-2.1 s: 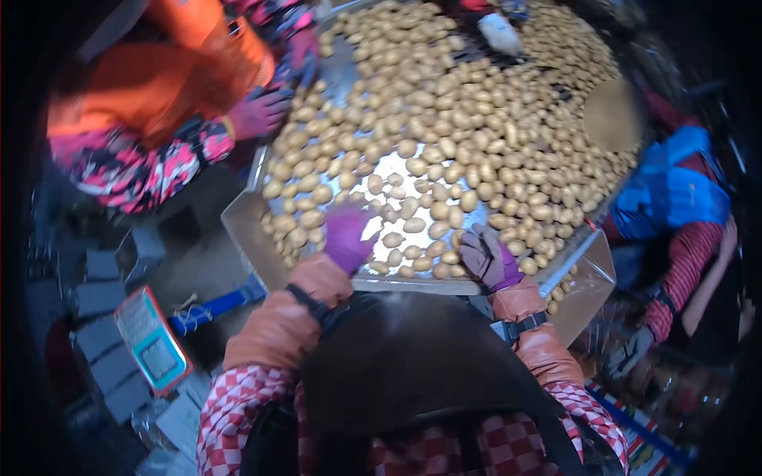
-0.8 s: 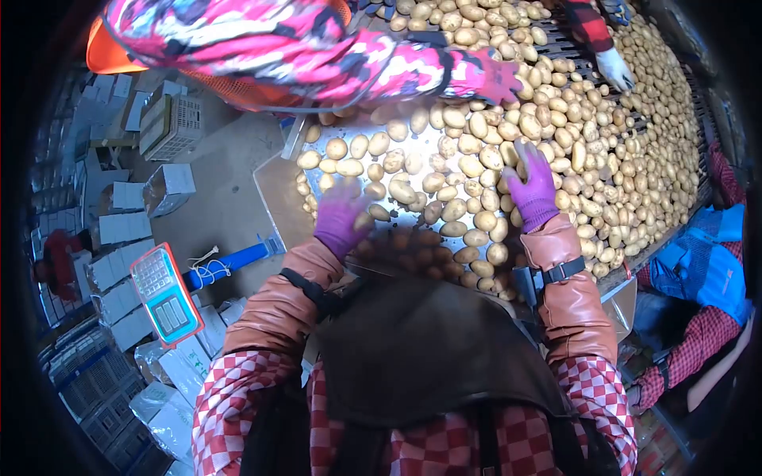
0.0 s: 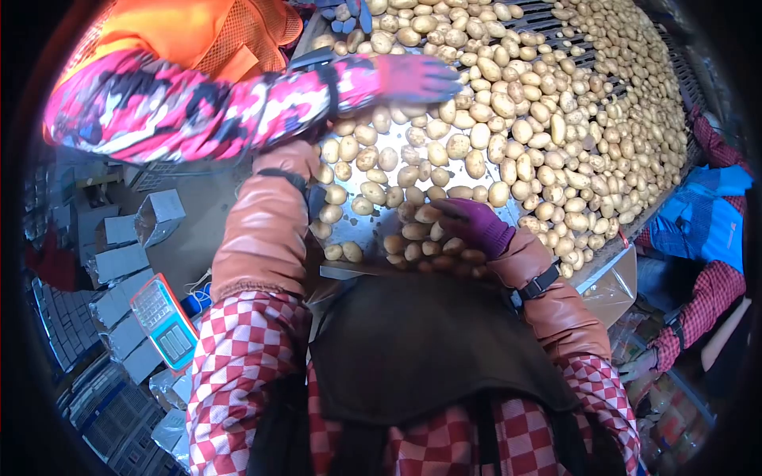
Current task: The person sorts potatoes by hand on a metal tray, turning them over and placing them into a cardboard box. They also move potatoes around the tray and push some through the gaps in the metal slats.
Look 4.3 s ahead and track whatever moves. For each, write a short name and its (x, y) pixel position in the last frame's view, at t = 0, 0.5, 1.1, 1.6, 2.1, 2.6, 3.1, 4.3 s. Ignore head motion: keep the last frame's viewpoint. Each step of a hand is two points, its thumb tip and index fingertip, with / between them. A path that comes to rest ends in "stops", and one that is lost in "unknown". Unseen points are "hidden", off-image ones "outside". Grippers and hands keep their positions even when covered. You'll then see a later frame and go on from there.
oval yellow potato: (429, 214) (477, 210) (594, 319) hidden hidden hidden hidden hidden
left hand: (387, 106)/(401, 94) (403, 154)/(388, 124) (358, 146)/(351, 130) (398, 229)/(400, 202) (337, 177)/(333, 160) (360, 148)/(351, 126) (436, 227)/(442, 203) (371, 240)/(376, 214)
right hand: (441, 222)/(434, 204) (482, 215)/(470, 199) (602, 325)/(587, 301) (547, 261)/(534, 246) (438, 245)/(447, 216) (479, 246)/(475, 227) (474, 258)/(470, 233) (468, 168)/(467, 144)

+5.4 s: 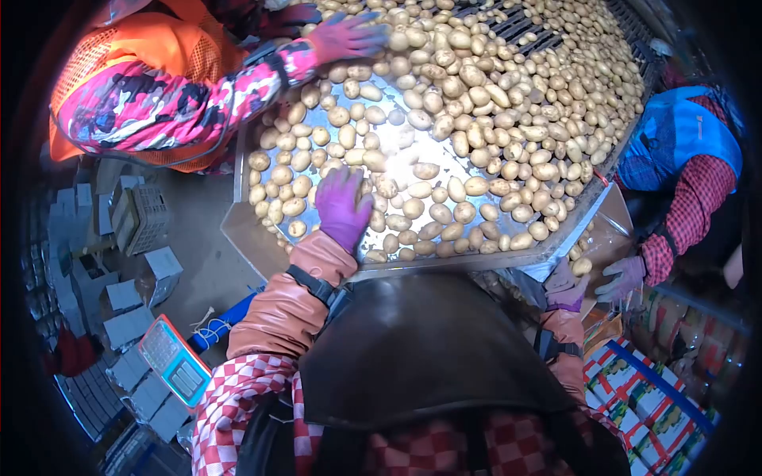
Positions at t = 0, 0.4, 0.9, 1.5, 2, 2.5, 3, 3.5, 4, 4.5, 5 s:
oval tan potato: hidden (403, 160) (370, 167) (512, 228) hidden hidden hidden hidden hidden hidden hidden
oval yellow potato: hidden hidden hidden hidden hidden (451, 229) (549, 243) hidden hidden hidden hidden
plump tan potato: hidden hidden hidden hidden hidden hidden hidden hidden (543, 174) (543, 190) (543, 207)
left hand: (375, 200)/(368, 177) (341, 244)/(335, 223) (336, 257)/(333, 240) (381, 220)/(377, 190) (391, 198)/(396, 168) (358, 239)/(351, 208) (367, 233)/(360, 197) (372, 231)/(362, 195) stops
right hand: (580, 264)/(564, 252) (498, 201)/(487, 192) (366, 170)/(365, 158) (527, 224)/(514, 212) (537, 225)/(523, 216) (449, 234)/(446, 215) (538, 246)/(559, 225) (481, 223)/(500, 197) (546, 172)/(542, 164) (529, 152)/(534, 128) (554, 184)/(537, 179)

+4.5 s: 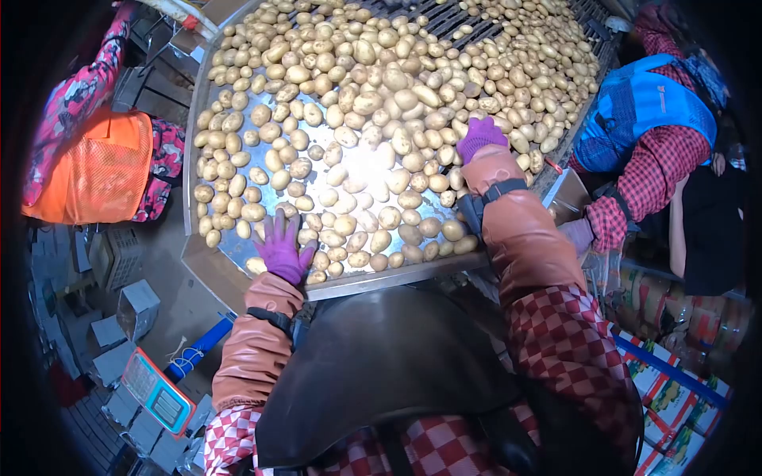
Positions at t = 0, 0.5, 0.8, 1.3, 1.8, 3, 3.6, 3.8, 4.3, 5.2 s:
plump tan potato: (481, 188) (481, 206) (492, 291) (566, 340) hidden hidden hidden hidden hidden hidden
long yellow potato: hidden (479, 178) (500, 266) (580, 330) hidden hidden hidden hidden hidden hidden
left hand: (313, 246)/(296, 215) (312, 246)/(297, 214) (359, 247)/(377, 221) (334, 226)/(336, 188) (346, 249)/(348, 212) (281, 204)/(273, 186) (246, 242)/(247, 226) (279, 220)/(280, 203) (307, 192)/(292, 173) (312, 225)/(308, 204)
right hand: (466, 150)/(470, 124) (490, 181)/(472, 177) (509, 274)/(495, 259) (579, 337)/(572, 320) (559, 300)/(541, 282) (374, 228)/(372, 199) (387, 214)/(381, 204) (392, 198)/(390, 180) (392, 231)/(384, 209) (363, 222)/(345, 210)

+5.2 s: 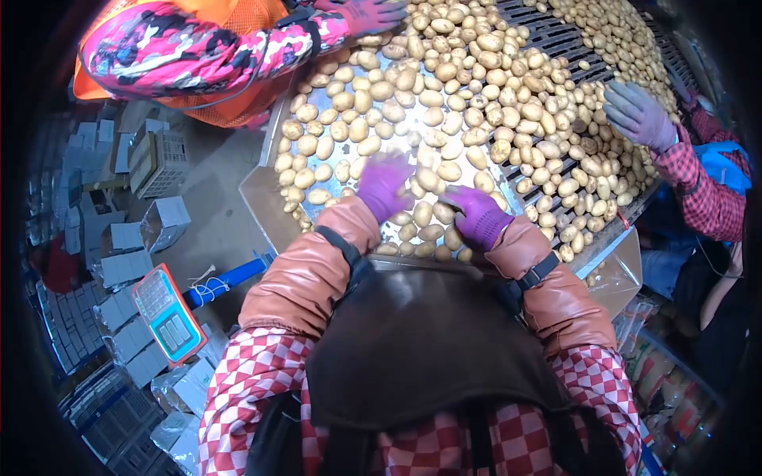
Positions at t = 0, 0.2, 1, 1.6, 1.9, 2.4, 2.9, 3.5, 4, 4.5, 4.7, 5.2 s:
oval golden potato: hidden hidden (488, 219) (569, 308) (534, 291) (513, 280) (564, 308) hidden hidden hidden hidden hidden
large yellow potato: hidden hidden hidden hidden hidden hidden (537, 224) (560, 270) (571, 277) (597, 336) (589, 334) hidden
round brownish potato: hidden hidden hidden hidden hidden hidden hidden (535, 249) (502, 242) (501, 243) (509, 229) (489, 213)
left hand: (408, 199)/(412, 178) (365, 183)/(363, 174) (438, 161)/(434, 141) (474, 146)/(488, 133) (477, 154)/(476, 142) (513, 210)/(507, 193) (531, 223)/(537, 216) (525, 247)/(541, 239) (507, 242)/(509, 233) (505, 244)/(507, 238) (512, 230)/(516, 221) (495, 216)/(497, 208)
right hand: (458, 213)/(444, 196) (499, 181)/(493, 157) (495, 188)/(473, 181) (591, 298)/(581, 278) (527, 280)/(541, 258) (528, 261)/(518, 239) (559, 294)/(571, 287) (576, 275)/(568, 261) (582, 282)/(581, 269) (600, 338)/(601, 330) (590, 336)/(592, 326) (581, 284)/(583, 269)

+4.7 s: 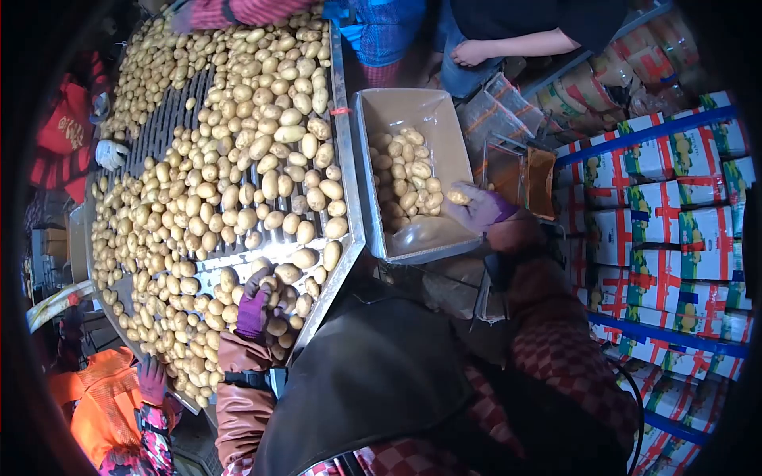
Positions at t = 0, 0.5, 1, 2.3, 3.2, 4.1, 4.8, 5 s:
round brownish potato: (269, 284) (251, 297) (248, 328) (243, 348) hidden hidden hidden hidden
handful of small potatoes: hidden hidden hidden hidden (248, 297) (296, 291) (286, 293) (282, 296)
left hand: (267, 285)/(269, 270) (251, 296)/(254, 284) (247, 329)/(248, 315) (240, 351)/(240, 335) (212, 302)/(197, 284) (271, 285)/(266, 261) (275, 313)/(247, 271) (263, 313)/(232, 279)
right hand: (459, 196)/(452, 187) (353, 221)/(343, 206) (317, 281)/(305, 274) (235, 251)/(226, 261) (216, 289)/(214, 292) (282, 271)/(264, 285) (271, 279)/(258, 293) (265, 284)/(256, 290)

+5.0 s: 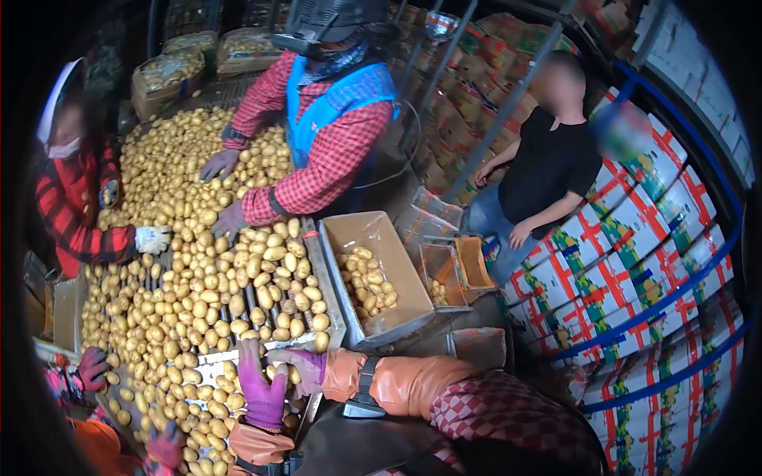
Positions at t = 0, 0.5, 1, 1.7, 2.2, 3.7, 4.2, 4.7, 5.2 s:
handful of small potatoes: (286, 374) (279, 397) (293, 397) (434, 358) (464, 348) hidden hidden hidden hidden
left hand: (280, 371)/(254, 343) (257, 386)/(230, 362) (267, 385)/(244, 361) (243, 407)/(213, 388) (244, 407)/(215, 386) (217, 430)/(207, 421) (205, 406)/(195, 403) (208, 412)/(201, 407) (210, 408)/(195, 404)
right hand: (276, 355)/(266, 365) (259, 391)/(256, 395) (272, 383)/(271, 396) (438, 343)/(426, 349) (480, 337)/(475, 335) (231, 361)/(226, 360) (231, 384)/(228, 384) (216, 388)/(218, 395) (227, 403)/(213, 406)

